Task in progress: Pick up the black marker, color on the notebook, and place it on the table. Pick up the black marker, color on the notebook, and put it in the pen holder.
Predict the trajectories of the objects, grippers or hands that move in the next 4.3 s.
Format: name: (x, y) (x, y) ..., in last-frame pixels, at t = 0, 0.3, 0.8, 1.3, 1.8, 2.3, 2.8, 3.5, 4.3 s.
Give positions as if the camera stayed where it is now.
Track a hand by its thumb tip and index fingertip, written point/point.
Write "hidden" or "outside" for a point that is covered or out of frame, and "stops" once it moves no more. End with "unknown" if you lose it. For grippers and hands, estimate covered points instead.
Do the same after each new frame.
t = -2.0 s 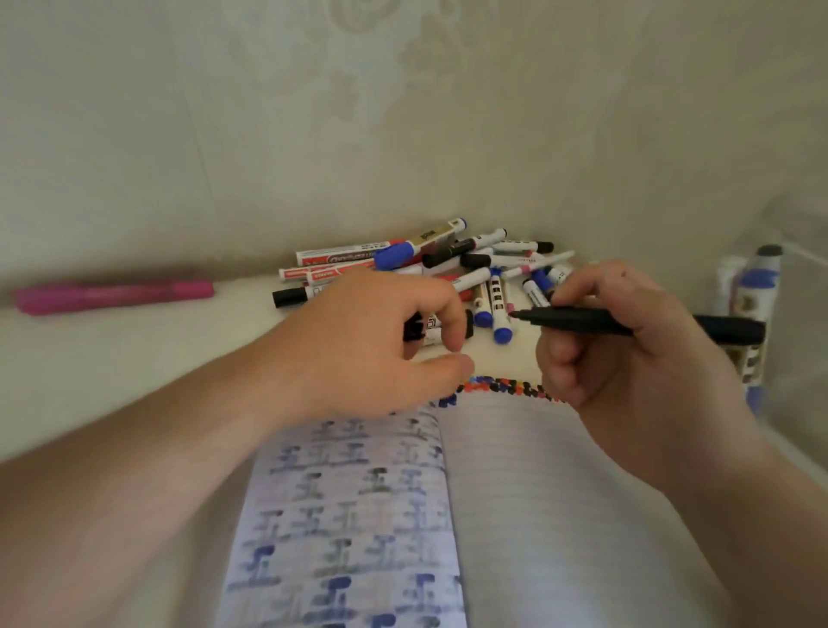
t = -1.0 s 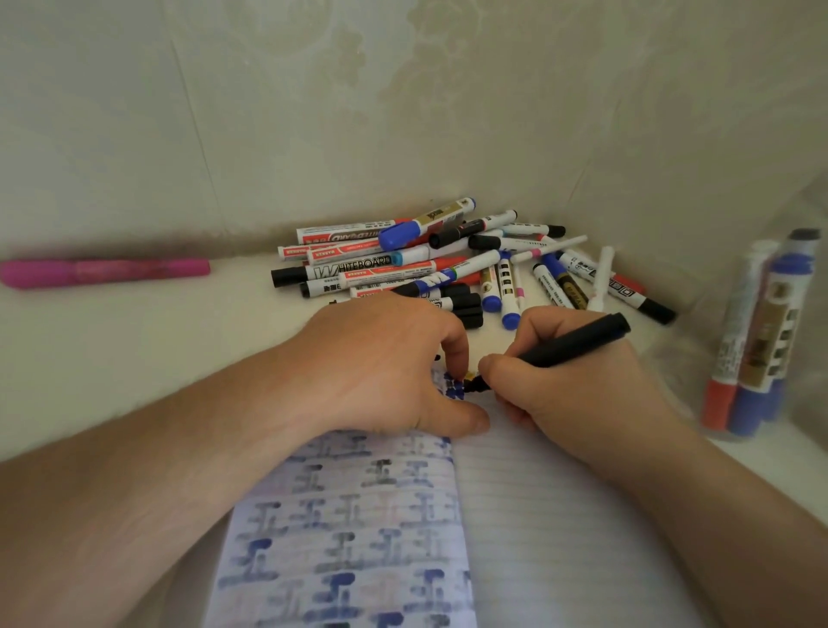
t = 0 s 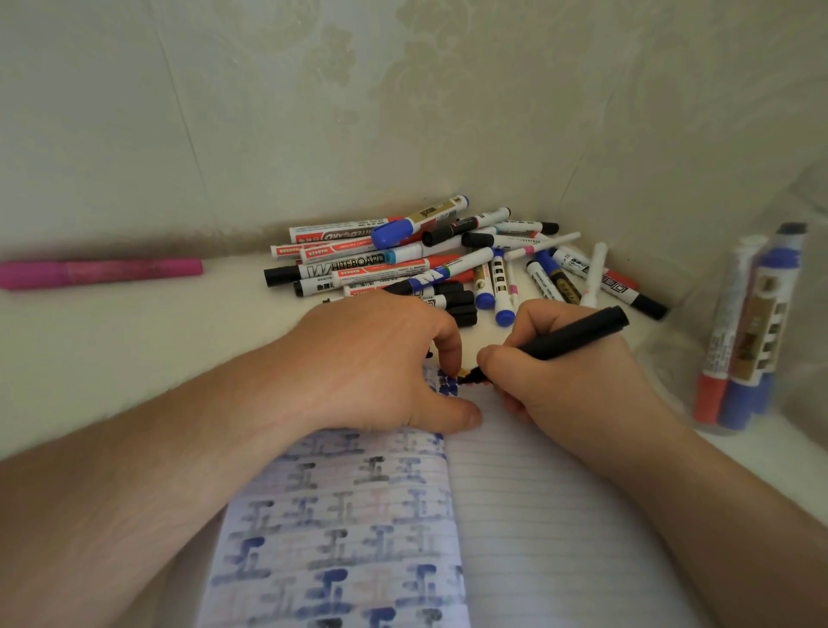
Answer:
slim all-black marker: (546, 346) (562, 337) (529, 317) (522, 294) (466, 245) outside outside outside hidden
white marker with black cap: (461, 319) (461, 319) (461, 319) (461, 319) (461, 319) (461, 319) (461, 319) (441, 322) (595, 316)
left hand: (493, 419)/(456, 368) (475, 373)/(444, 315) (454, 333)/(465, 310) (465, 298)/(473, 269) (387, 245)/(407, 236) outside outside (428, 311)/(407, 300) (520, 324)/(500, 320)
right hand: (478, 354)/(496, 364) (474, 348)/(510, 353) (559, 310)/(523, 310) (568, 271)/(543, 286) (540, 284)/(505, 261) (494, 309)/(482, 295) (511, 293)/(499, 294) (515, 307)/(509, 285) (539, 268)/(546, 317)

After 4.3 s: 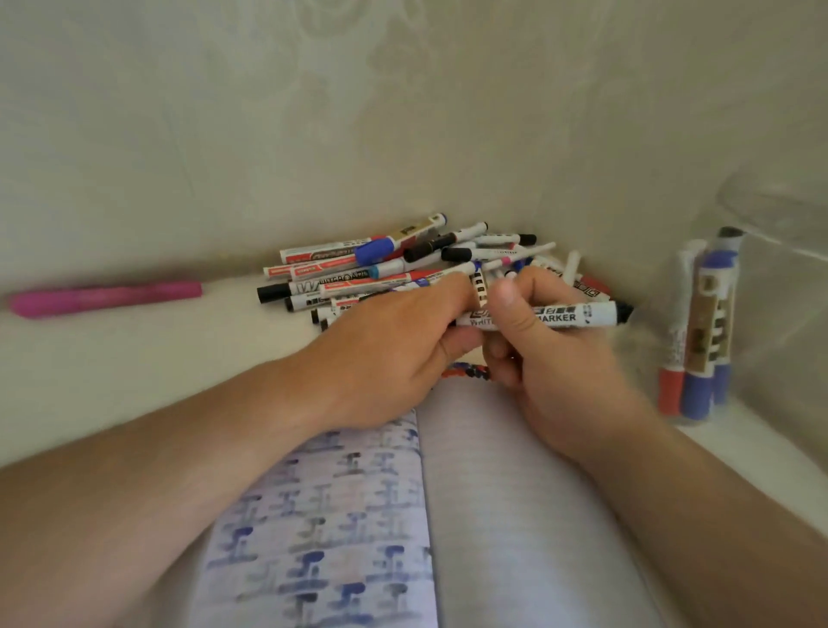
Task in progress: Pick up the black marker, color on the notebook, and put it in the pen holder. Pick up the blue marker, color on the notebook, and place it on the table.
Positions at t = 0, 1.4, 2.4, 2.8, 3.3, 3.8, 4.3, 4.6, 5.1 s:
white marker with black cap: (537, 316) (530, 345) (530, 347) (528, 349) (554, 313) (512, 327) (496, 289) (508, 287) outside
blue marker with gold label: (401, 238) (401, 238) (401, 238) (401, 238) (401, 238) (401, 238) (401, 238) (401, 238) (418, 244)
left hand: (483, 327)/(468, 324) (459, 411)/(428, 371) (458, 410)/(428, 372) (459, 411)/(427, 373) (423, 345)/(428, 314) (433, 343)/(438, 325) (429, 261)/(439, 272) (445, 279)/(445, 275) (409, 294)/(404, 276)
right hand: (492, 276)/(506, 320) (470, 358)/(490, 366) (469, 361)/(488, 370) (467, 360)/(486, 369) (492, 316)/(509, 313) (460, 335)/(460, 326) (522, 273)/(482, 279) (510, 267)/(499, 280) outside

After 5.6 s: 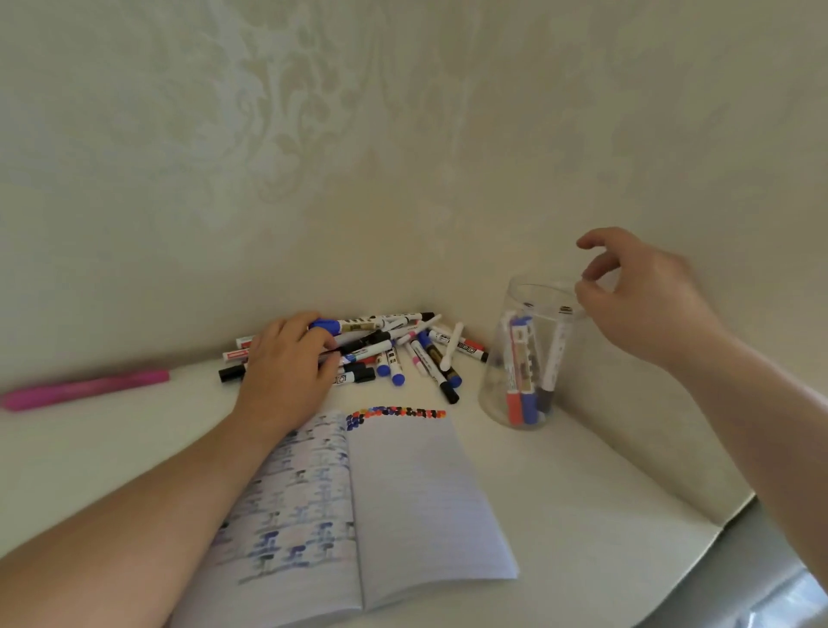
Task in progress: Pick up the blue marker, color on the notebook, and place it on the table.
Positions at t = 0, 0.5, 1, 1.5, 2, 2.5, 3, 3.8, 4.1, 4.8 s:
blue marker with gold label: (347, 325) (411, 312) (402, 350) (394, 353) (446, 320) (422, 377) (414, 385) (414, 385) (415, 385) (409, 370)
left hand: (331, 358)/(329, 350) (338, 367)/(372, 340) (373, 371)/(371, 372) (378, 361)/(382, 365) (367, 430)/(359, 408) (374, 434)/(365, 407) (376, 439)/(368, 414) (376, 441)/(366, 416) (376, 439)/(366, 416) (375, 442)/(372, 381)
right hand: (590, 280)/(580, 246) (410, 286)/(404, 311) (375, 329)/(391, 359) (365, 336)/(396, 358) (432, 287)/(428, 316) (389, 390)/(407, 393) (380, 401)/(394, 404) (383, 402)/(395, 404) (383, 403)/(396, 405) (381, 378)/(394, 375)

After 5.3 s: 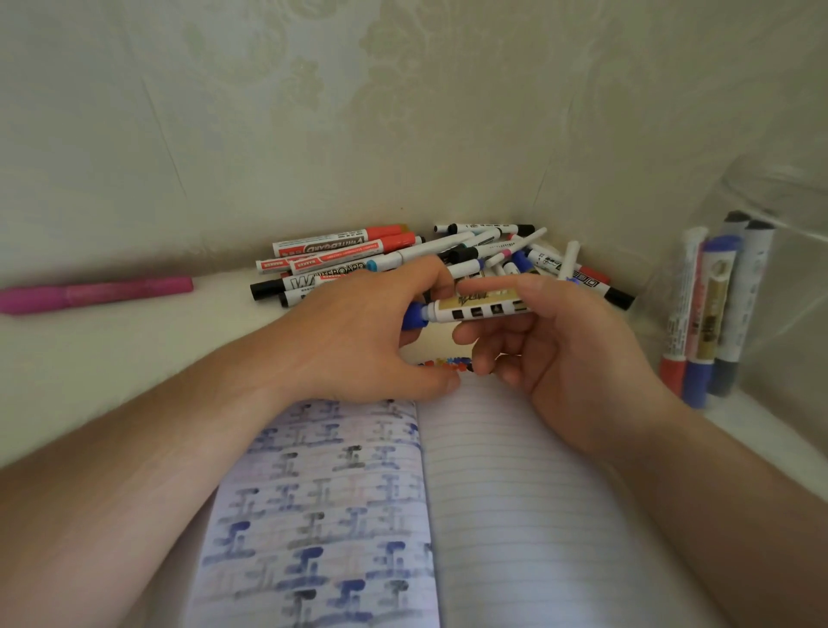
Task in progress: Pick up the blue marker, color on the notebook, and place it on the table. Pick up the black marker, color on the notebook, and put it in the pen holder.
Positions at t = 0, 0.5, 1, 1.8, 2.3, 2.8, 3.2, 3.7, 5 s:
blue marker with gold label: (485, 306) (476, 300) (460, 308) (300, 230) outside outside outside outside hidden
white marker with black cap: (424, 305) (424, 305) (424, 305) (424, 305) (424, 305) (424, 305) (398, 322) (558, 319) (558, 313)
left hand: (460, 378)/(446, 308) (449, 354)/(436, 297) (443, 346)/(431, 294) (259, 250)/(288, 216) outside (24, 296)/(53, 289) (378, 319)/(360, 309) (567, 349)/(543, 299) (453, 403)/(443, 361)
right hand: (514, 285)/(462, 291) (490, 288)/(489, 295) (475, 307)/(467, 302) (485, 302)/(489, 251) (512, 303)/(480, 292) (486, 301)/(472, 293) (521, 284)/(506, 278) (492, 316)/(493, 314) (481, 311)/(499, 325)

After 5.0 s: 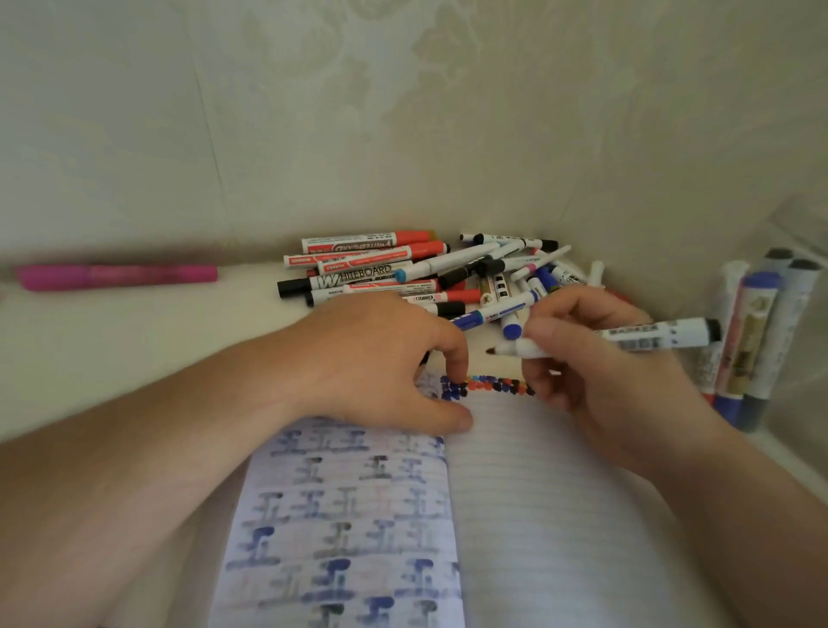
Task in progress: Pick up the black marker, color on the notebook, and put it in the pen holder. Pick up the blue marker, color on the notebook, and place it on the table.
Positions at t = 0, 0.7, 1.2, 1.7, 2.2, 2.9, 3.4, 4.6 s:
white marker with black cap: (605, 339) (558, 355) (557, 358) (555, 357) (584, 335) (536, 323) (512, 311) outside
left hand: (482, 419)/(471, 374) (482, 427)/(464, 383) (482, 427)/(466, 383) (482, 427)/(467, 381) (468, 408)/(458, 345) (470, 338)/(486, 323) (441, 252)/(431, 287) (460, 326)/(448, 316)
right hand: (519, 329)/(537, 344) (492, 365)/(512, 380) (490, 368)/(511, 383) (492, 372)/(513, 384) (504, 338)/(546, 356) (580, 306)/(514, 313) (536, 323)/(540, 318) outside

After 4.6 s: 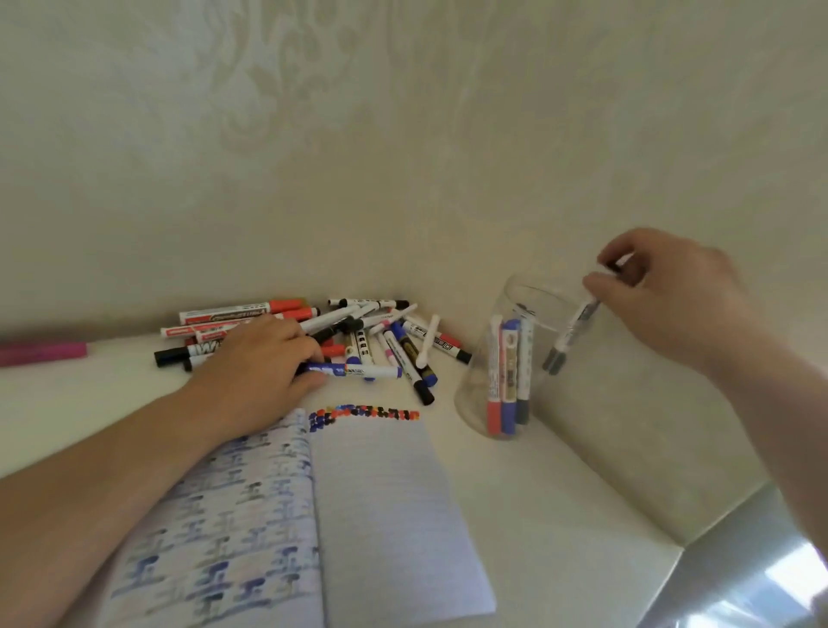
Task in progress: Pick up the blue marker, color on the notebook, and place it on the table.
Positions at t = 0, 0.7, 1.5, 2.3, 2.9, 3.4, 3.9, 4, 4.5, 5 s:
white marker with black cap: (580, 321) (532, 351) stops
blue and white marker with black cap: (347, 370) (357, 335) (413, 363) (392, 380) (394, 380) (394, 380) (394, 359) (395, 352) (369, 352) (353, 348)
left hand: (325, 374)/(316, 367) (323, 345)/(326, 348) (337, 436)/(340, 406) (333, 442)/(336, 412) (332, 441)/(334, 411) (334, 443)/(336, 412) (317, 370)/(324, 350) (319, 377)/(326, 355) (316, 346)/(332, 351) (304, 318)/(320, 334)
right hand: (594, 272)/(603, 268) (366, 329)/(390, 280) (362, 376)/(382, 374) (352, 397)/(371, 402) (358, 399)/(376, 401) (356, 400)/(374, 403) (372, 358)/(367, 360) (401, 346)/(367, 351) (375, 345)/(380, 355) (354, 345)/(352, 348)

